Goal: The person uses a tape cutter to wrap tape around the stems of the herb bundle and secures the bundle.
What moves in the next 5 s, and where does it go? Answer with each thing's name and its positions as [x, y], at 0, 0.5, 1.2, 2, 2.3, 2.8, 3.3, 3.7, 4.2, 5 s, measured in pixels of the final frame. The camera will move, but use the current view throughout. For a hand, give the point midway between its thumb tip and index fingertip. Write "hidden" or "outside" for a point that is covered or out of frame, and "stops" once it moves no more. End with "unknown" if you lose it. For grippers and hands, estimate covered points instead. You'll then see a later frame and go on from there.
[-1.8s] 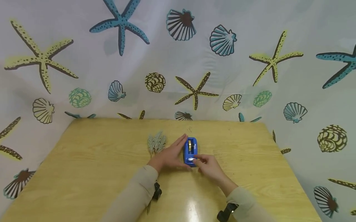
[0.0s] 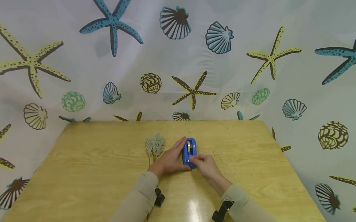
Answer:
dried herb bundle: [154, 154] [154, 154] [154, 154] [154, 154] [154, 154] [154, 154] [152, 162] [151, 161] [152, 159] [141, 185]
left hand: [179, 148] [179, 148] [179, 148] [179, 148] [179, 148] [179, 148] [147, 178] [139, 186] [128, 178] [108, 188]
right hand: [180, 153] [181, 157] [185, 168] [187, 176] [185, 177] [186, 178] [182, 179] [181, 180] [182, 179] [186, 176]

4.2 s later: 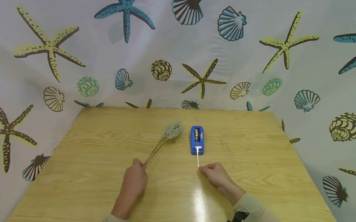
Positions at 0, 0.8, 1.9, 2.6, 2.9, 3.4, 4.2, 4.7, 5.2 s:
dried herb bundle: [161, 142] [151, 165] [203, 168] [215, 157] [215, 158] [214, 159] stops
left hand: [138, 161] [120, 168] [172, 163] [183, 156] [184, 156] [184, 158] [182, 157] [183, 155] [183, 153]
right hand: [188, 165] [193, 162] [192, 156] [190, 156] [191, 158] [189, 159] [192, 152] [190, 155] [189, 156]

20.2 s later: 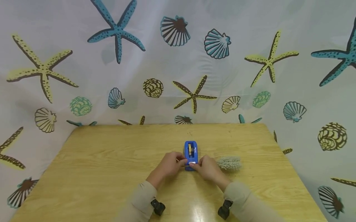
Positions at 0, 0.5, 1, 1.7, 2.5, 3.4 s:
left hand: [177, 154] [179, 146] [179, 148] [178, 147] [177, 164] [176, 164]

